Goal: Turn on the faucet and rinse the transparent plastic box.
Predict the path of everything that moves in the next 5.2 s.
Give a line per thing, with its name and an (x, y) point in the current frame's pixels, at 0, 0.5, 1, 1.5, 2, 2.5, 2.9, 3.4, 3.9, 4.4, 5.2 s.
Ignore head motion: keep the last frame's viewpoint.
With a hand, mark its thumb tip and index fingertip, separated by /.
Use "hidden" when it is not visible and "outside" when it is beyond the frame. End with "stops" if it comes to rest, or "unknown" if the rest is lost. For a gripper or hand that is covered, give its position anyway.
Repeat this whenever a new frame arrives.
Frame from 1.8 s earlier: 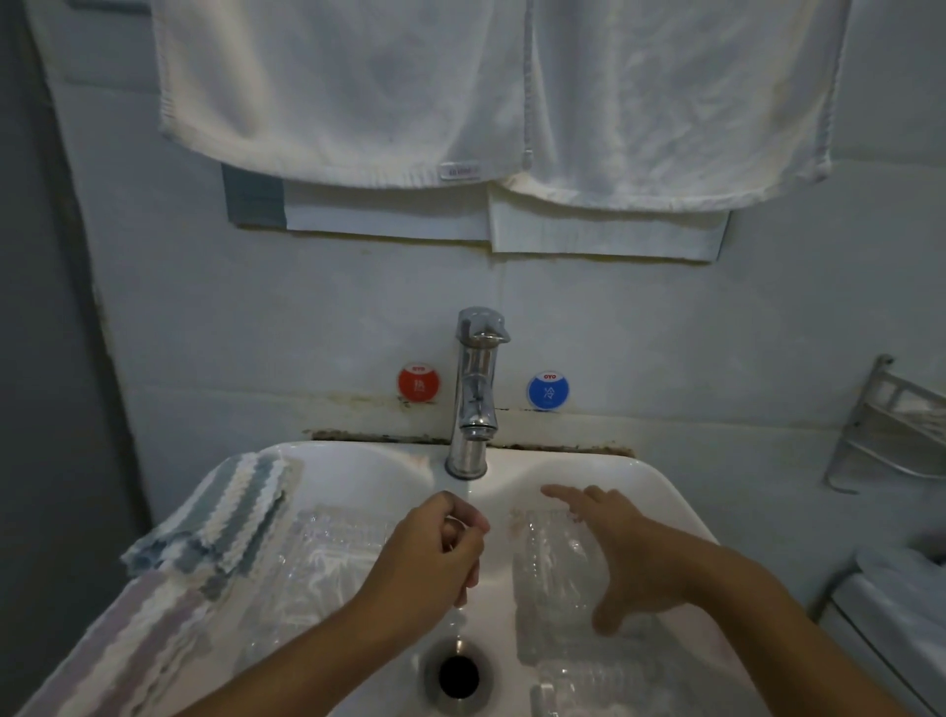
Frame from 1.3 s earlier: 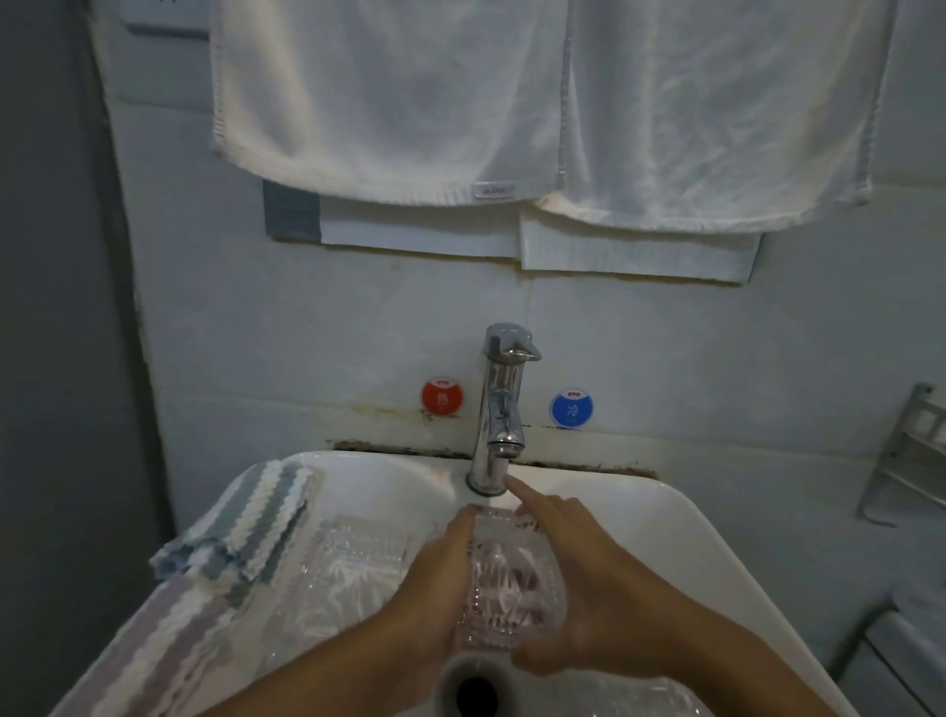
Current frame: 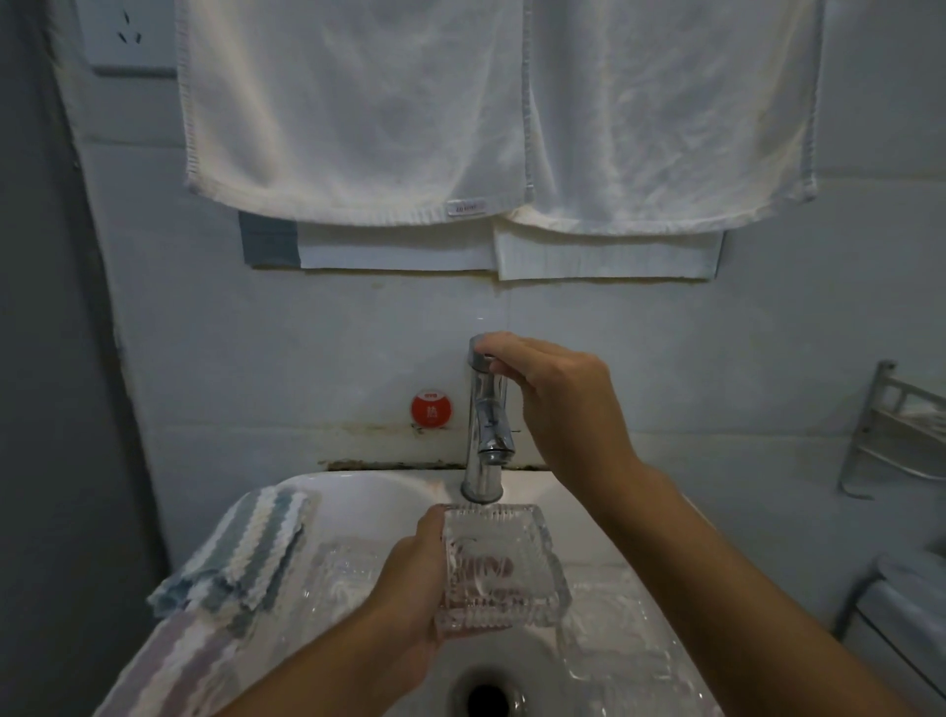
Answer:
clear square ribbed box: (500, 566) (500, 567) (505, 573) (502, 574) (514, 592) (521, 592) (524, 582) (520, 582) (516, 577) (520, 575) (526, 578)
left hand: (450, 512)/(496, 533) (452, 512)/(498, 535) (452, 517)/(500, 539) (454, 522)/(499, 543) (502, 588)/(474, 530) (478, 575)/(489, 544) (489, 568)/(493, 522) (488, 573)/(491, 565) (478, 548)/(489, 587) (468, 541)/(477, 569) (482, 550)/(502, 578)
right hand: (494, 362)/(479, 349) (501, 350)/(484, 336) (505, 337)/(489, 324) (556, 403)/(557, 409) (539, 527)/(531, 576) (542, 520)/(546, 557) (545, 512)/(551, 548) (542, 511)/(546, 551) (543, 509)/(543, 533) (544, 502)/(547, 526) (541, 499)/(548, 512)

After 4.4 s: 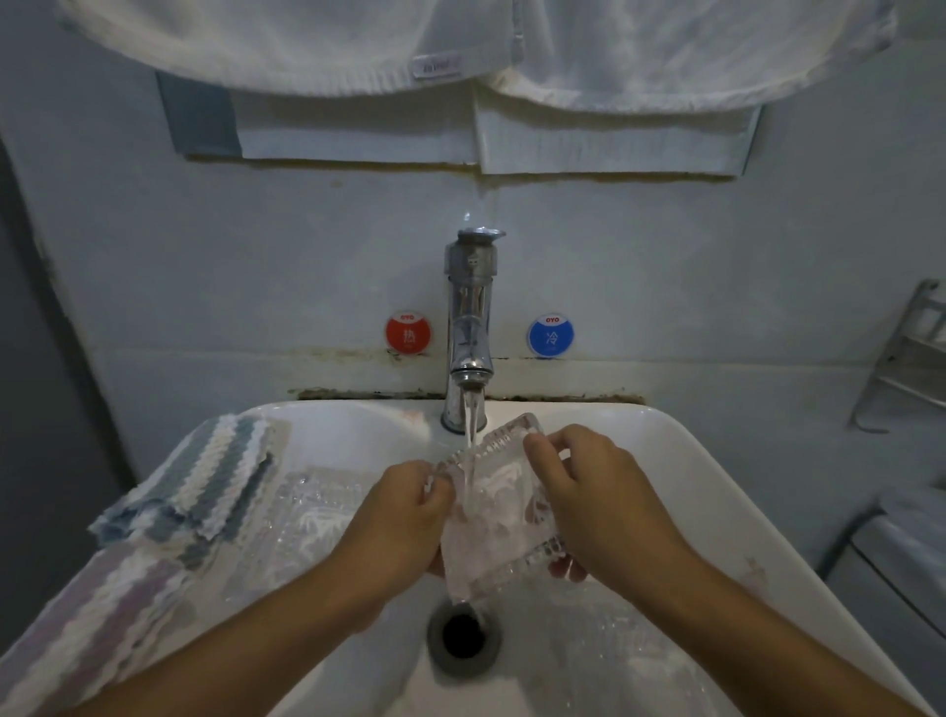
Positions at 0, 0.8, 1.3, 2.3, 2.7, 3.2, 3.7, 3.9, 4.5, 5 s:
clear square ribbed box: (498, 507) (505, 510) (498, 522) (495, 495) (495, 486) (487, 482) (490, 478) (488, 482) (477, 485) (476, 484)
left hand: (444, 471)/(454, 501) (459, 481)/(479, 510) (484, 494)/(459, 504) (461, 479)/(479, 514) (490, 505)/(497, 500) (467, 486)/(480, 502) (478, 468)/(488, 457) (495, 497)/(502, 468) (448, 518)/(460, 476) (457, 518)/(459, 484)
right hand: (527, 429)/(531, 455) (523, 425)/(532, 441) (511, 435)/(517, 447) (531, 428)/(524, 432) (534, 424)/(528, 432) (525, 427)/(520, 429) (532, 419)/(528, 408) (527, 427)/(522, 408) (473, 521)/(495, 459) (492, 525)/(473, 501)

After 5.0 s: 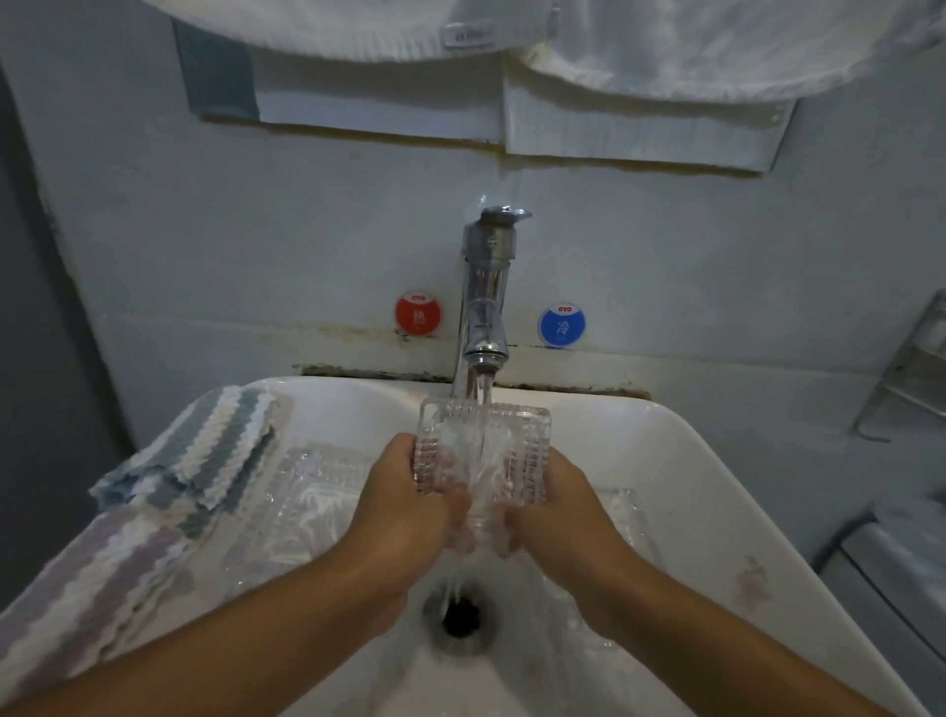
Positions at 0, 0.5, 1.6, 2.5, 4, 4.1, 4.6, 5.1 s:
clear square ribbed box: (482, 469) (482, 474) (494, 462) (487, 462) (480, 468) (479, 469) (492, 480) (505, 520)
left hand: (461, 502)/(465, 468) (466, 522)/(482, 467) (495, 498)/(509, 479) (457, 521)/(490, 478) (504, 500)/(466, 486) (501, 503)/(468, 487) (457, 469)/(462, 495) (454, 505)/(452, 520)
right hand: (495, 510)/(478, 485) (473, 497)/(480, 465) (534, 456)/(521, 443) (498, 502)/(505, 452) (493, 509)/(475, 473) (484, 493)/(471, 473) (506, 466)/(495, 496) (499, 480)/(505, 482)

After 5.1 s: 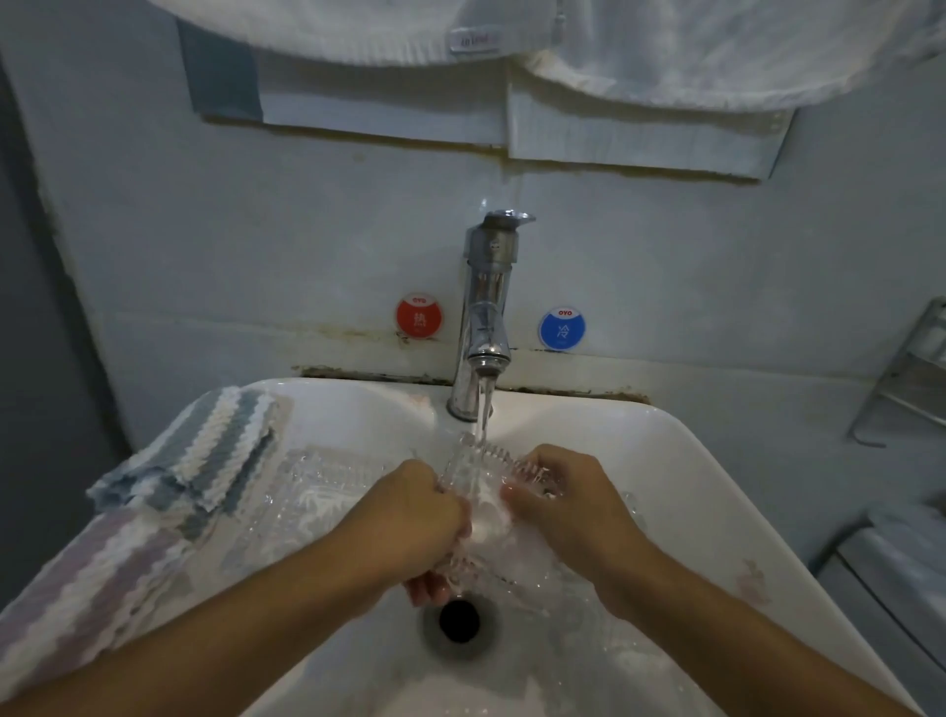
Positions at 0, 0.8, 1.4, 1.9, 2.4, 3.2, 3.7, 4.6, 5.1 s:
clear square ribbed box: (506, 523) (479, 543) (485, 551) (501, 566) (507, 563) (514, 528) (519, 517) (517, 518) (510, 510)
left hand: (454, 508)/(452, 523) (509, 519)/(473, 506) (474, 469)/(459, 492) (490, 483)/(479, 505) (483, 488)/(470, 528) (491, 477)/(496, 510) (460, 542)/(503, 531) (480, 495)/(498, 482) (487, 497)/(503, 506)
right hand: (499, 483)/(506, 486) (495, 484)/(496, 511) (503, 482)/(504, 508) (534, 508)/(524, 522) (536, 507)/(526, 516) (531, 467)/(537, 490) (539, 458)/(540, 474) (515, 451)/(530, 483) (535, 444)/(538, 480)

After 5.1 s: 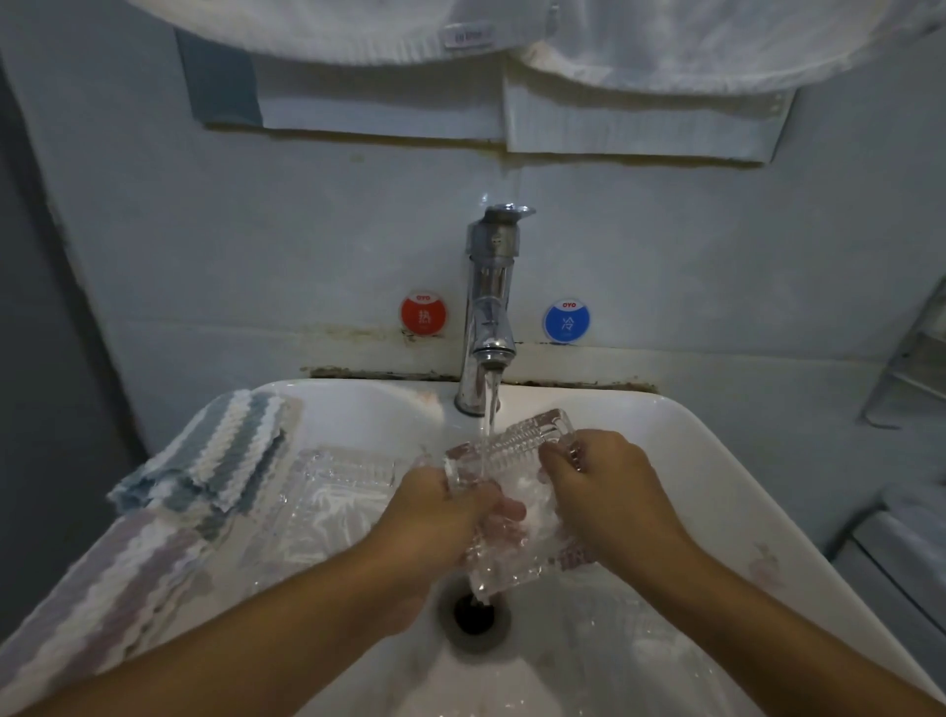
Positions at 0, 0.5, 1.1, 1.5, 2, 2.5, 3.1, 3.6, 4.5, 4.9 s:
clear square ribbed box: (520, 503) (523, 498) (520, 486) (501, 463) (491, 465) (495, 468) (492, 490) (499, 527) (500, 515) (510, 475)
left hand: (497, 490)/(513, 498) (500, 503)/(511, 509) (500, 518)/(513, 502) (478, 528)/(499, 478) (467, 505)/(473, 464) (451, 455)/(465, 470) (445, 466)/(449, 487) (459, 491)/(466, 509) (473, 476)/(476, 489) (503, 491)/(497, 464)
right hand: (543, 436)/(547, 472) (547, 437)/(546, 474) (544, 436)/(544, 473) (502, 499)/(503, 435) (497, 507)/(468, 474) (499, 504)/(479, 466) (499, 481)/(514, 450) (479, 494)/(499, 485) (494, 474)/(511, 481) (544, 433)/(543, 455)

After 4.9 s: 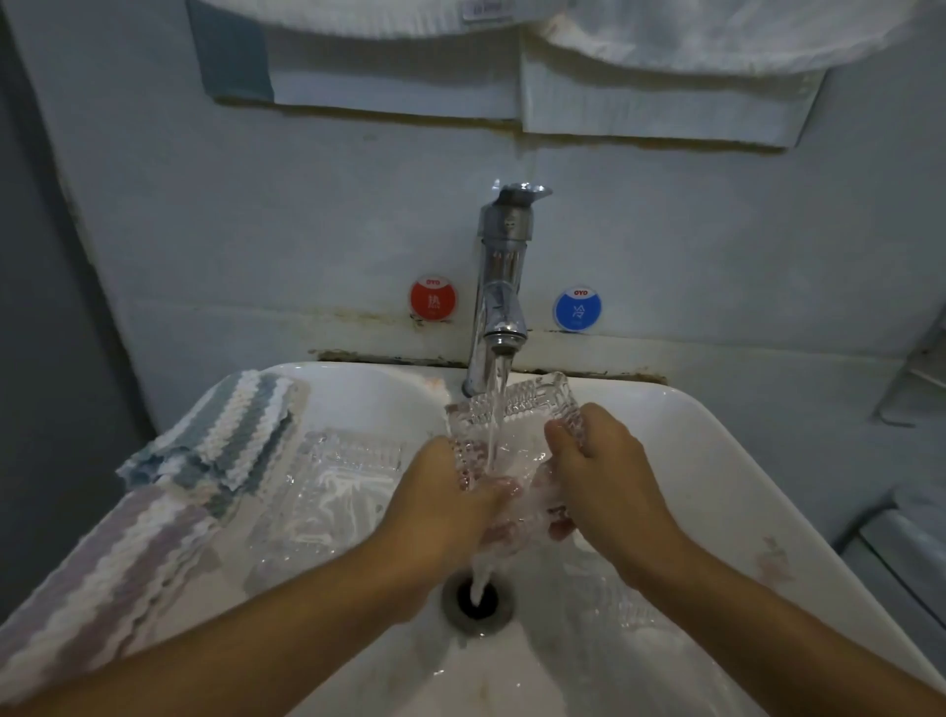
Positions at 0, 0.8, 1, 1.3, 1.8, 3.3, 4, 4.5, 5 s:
clear square ribbed box: (517, 461) (510, 448) (502, 444) (493, 446) (512, 444) (506, 442) stops
left hand: (510, 477)/(505, 450) (486, 450)/(485, 442) (464, 410)/(472, 426) (457, 407)/(462, 422) (503, 477)/(505, 398) (519, 486)/(512, 463) (495, 488)/(501, 483) (478, 439)/(488, 488) (492, 490)/(514, 484)
right hand: (552, 420)/(551, 443) (514, 458)/(515, 468) (505, 480)/(500, 449) (497, 481)/(492, 463) (532, 480)/(517, 453) (530, 437)/(532, 427) (529, 443)/(530, 435) (538, 442)/(533, 459) (542, 477)/(522, 448)

